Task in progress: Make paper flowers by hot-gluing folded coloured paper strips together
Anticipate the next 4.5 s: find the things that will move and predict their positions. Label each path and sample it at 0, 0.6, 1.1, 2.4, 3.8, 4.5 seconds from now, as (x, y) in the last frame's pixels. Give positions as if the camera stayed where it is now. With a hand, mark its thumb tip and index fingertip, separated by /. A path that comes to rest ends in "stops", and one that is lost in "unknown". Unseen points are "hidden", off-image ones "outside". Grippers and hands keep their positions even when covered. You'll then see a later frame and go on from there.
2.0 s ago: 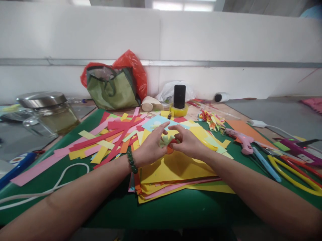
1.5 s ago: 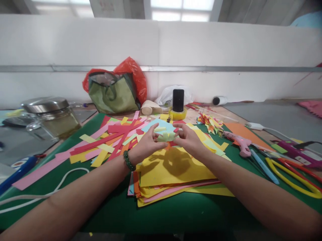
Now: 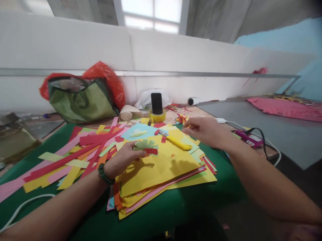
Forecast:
green and red paper flower: (146, 146) (148, 143) (153, 147) (153, 151) (153, 150) (137, 134)
pink hot glue gun: hidden (217, 125) (221, 141) (176, 162) (179, 162) (205, 131)
left hand: (148, 155)/(151, 151) (150, 152)/(149, 151) (151, 154)/(146, 156) (150, 159)/(144, 162) (149, 159)/(147, 161) (141, 142)/(136, 144)
right hand: (183, 128)/(186, 131) (217, 129)/(222, 134) (207, 149)/(211, 147) (174, 168)/(182, 170) (175, 168)/(174, 165) (196, 131)/(207, 141)

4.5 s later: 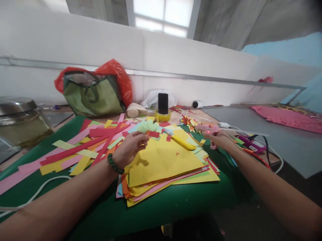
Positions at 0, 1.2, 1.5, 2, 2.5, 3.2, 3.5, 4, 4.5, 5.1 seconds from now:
green and red paper flower: (148, 129) (147, 130) (149, 133) (153, 136) stops
pink hot glue gun: (211, 132) (205, 134) stops
small folded red paper strip: (169, 139) (167, 140) (168, 128) (158, 138) (158, 139) (158, 140) (157, 140) hidden hidden hidden
left hand: (151, 137)/(146, 138) (151, 139)/(149, 138) (153, 140)/(149, 140) (157, 143)/(154, 142) (157, 144)/(156, 144) stops
right hand: (202, 132)/(213, 142) (171, 139)/(171, 140) (170, 128)/(172, 128) (161, 137)/(163, 139) (161, 138)/(160, 139) (161, 138)/(160, 140) (161, 138)/(161, 140) (163, 131)/(163, 123) (158, 142)/(156, 130) (159, 136)/(159, 129)

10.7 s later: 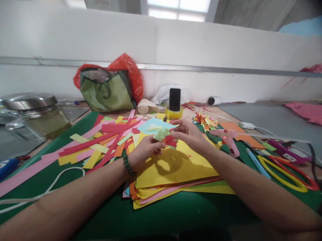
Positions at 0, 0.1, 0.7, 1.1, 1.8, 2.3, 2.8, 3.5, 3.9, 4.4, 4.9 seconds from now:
left hand: (169, 146)/(165, 144) (169, 146)/(166, 144) (168, 141)/(165, 145) (169, 144)/(164, 148) (170, 144)/(166, 147) (166, 139)/(162, 143) (166, 140)/(164, 142) (166, 142)/(166, 144) stops
right hand: (171, 132)/(172, 125) (171, 134)/(173, 125) (171, 138)/(171, 129) (170, 143)/(169, 131) (169, 142)/(167, 130) (171, 129)/(177, 128) (169, 133)/(173, 130) (169, 137)/(170, 131) (169, 136)/(171, 130) (169, 138)/(171, 132) (168, 137)/(172, 133)

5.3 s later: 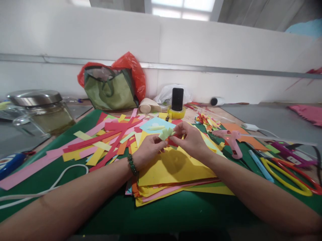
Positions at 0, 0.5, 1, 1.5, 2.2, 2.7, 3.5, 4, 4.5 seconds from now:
right hand: (172, 137)/(175, 133) (171, 137)/(175, 132) (172, 130)/(176, 126) (173, 140)/(171, 130) (175, 134)/(179, 128) (175, 138)/(176, 130) (174, 135)/(174, 126) (175, 134)/(178, 127) (176, 137)/(176, 128)

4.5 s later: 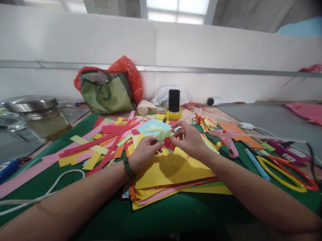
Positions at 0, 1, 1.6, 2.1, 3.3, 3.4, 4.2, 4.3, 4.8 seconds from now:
green and red paper flower: (165, 137) (165, 138) (165, 139) (165, 138) (161, 138) (164, 138) (166, 142) stops
pink hot glue gun: (226, 137) (226, 137) (226, 137) (226, 137) (226, 137) (222, 139) (201, 150) (198, 152) (196, 153)
left hand: (166, 142)/(164, 147) (168, 144)/(166, 146) (168, 145)/(166, 147) (166, 144)/(167, 144) (164, 142)/(165, 143) (165, 142)/(166, 144) (166, 148)/(169, 150) stops
right hand: (172, 139)/(172, 130) (168, 144)/(166, 131) stops

